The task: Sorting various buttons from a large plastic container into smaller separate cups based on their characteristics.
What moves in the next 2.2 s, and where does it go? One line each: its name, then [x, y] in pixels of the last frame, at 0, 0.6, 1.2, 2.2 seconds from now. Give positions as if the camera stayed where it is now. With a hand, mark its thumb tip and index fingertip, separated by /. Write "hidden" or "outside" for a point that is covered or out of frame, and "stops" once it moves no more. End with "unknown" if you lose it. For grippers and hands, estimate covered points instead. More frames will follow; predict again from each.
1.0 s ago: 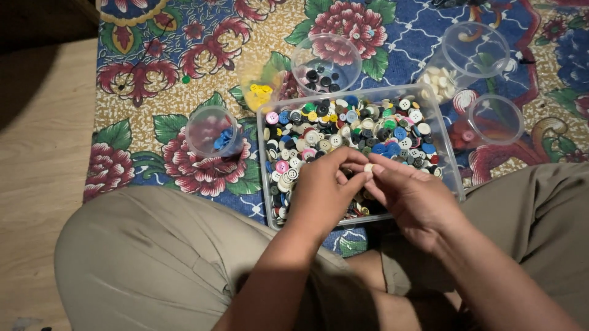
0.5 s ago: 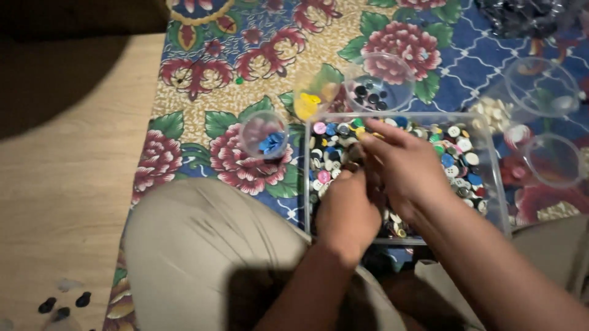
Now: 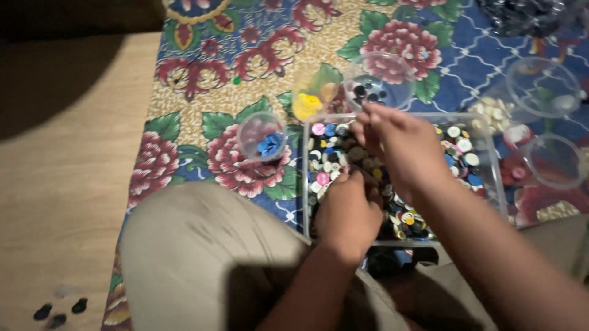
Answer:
left hand: [372, 194]/[367, 193] [383, 214]/[383, 194] [372, 186]/[373, 182] [383, 209]/[381, 194]
right hand: [372, 115]/[366, 104] [407, 200]/[408, 180] [427, 201]/[419, 179] [405, 209]/[406, 190]

